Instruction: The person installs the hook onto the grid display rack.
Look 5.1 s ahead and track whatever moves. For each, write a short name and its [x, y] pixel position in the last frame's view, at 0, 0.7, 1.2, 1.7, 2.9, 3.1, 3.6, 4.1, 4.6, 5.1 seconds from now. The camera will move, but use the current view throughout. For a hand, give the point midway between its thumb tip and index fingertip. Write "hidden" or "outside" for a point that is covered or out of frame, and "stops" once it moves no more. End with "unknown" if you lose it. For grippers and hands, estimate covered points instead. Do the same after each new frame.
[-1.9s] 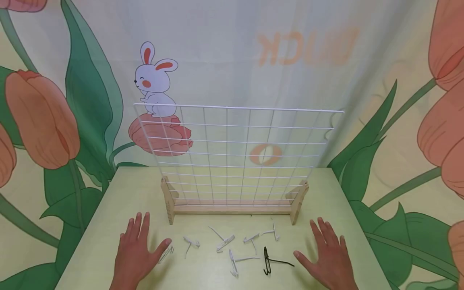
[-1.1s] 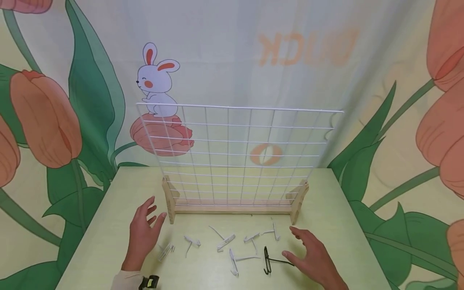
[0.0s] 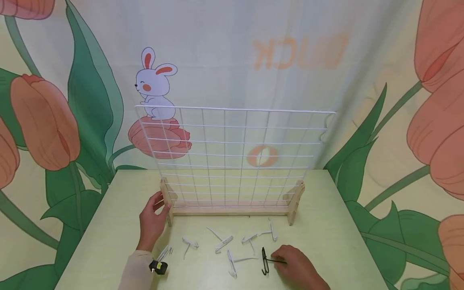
black metal hook: [268, 260] [267, 259] [266, 257] [270, 253] [274, 218] [274, 212] [281, 192] [286, 171] stops
right hand: [270, 254] [269, 253] [268, 249] [269, 243] [275, 211] [276, 206] [284, 191] [288, 172] [285, 169] [283, 174]

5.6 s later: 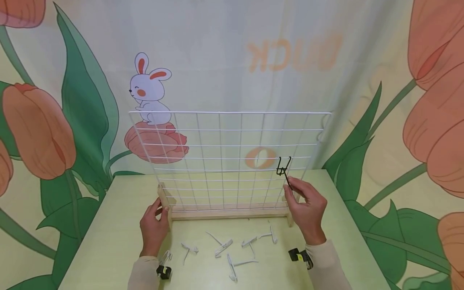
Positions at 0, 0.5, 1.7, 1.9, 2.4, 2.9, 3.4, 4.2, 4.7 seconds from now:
right hand: [282, 181] [277, 193] [268, 226] [270, 228] [271, 228] [273, 227] [273, 225] [270, 236] [270, 236]

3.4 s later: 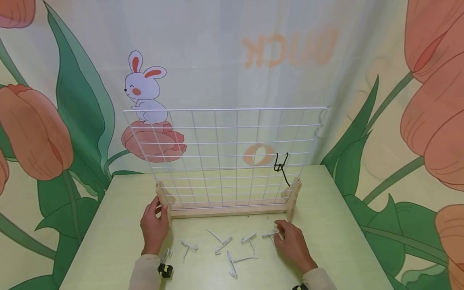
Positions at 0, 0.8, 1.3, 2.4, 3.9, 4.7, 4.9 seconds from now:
white metal hook: [270, 234] [269, 238] [269, 237] [270, 231] [257, 191] [248, 164] [247, 164]
right hand: [272, 221] [270, 232] [269, 232] [271, 223] [256, 191] [246, 166] [245, 165]

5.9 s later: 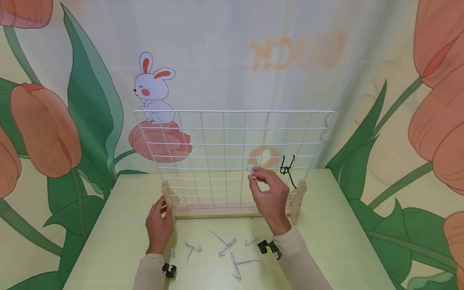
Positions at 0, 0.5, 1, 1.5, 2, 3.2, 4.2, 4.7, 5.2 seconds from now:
right hand: [249, 172] [252, 180] [254, 192] [254, 204] [252, 216] [253, 234] [255, 236] [255, 234] [254, 231]

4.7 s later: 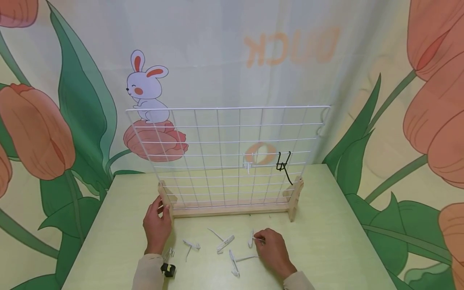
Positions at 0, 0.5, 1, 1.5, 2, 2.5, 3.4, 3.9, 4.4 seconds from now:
white metal hook: [252, 238] [251, 237] [249, 233] [246, 221] [238, 209] [236, 197] [222, 174] [214, 164] [214, 165]
right hand: [253, 231] [252, 228] [250, 224] [247, 215] [241, 204] [236, 196] [222, 174] [214, 164] [212, 164]

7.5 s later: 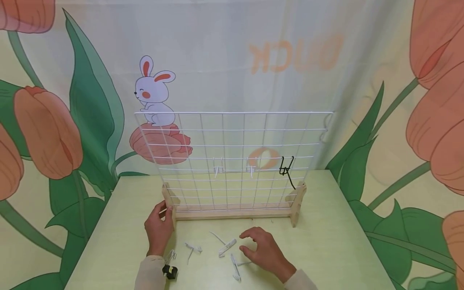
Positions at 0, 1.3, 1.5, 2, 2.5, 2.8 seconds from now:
right hand: [239, 235] [242, 253] [243, 255] [241, 255] [239, 249] [240, 246]

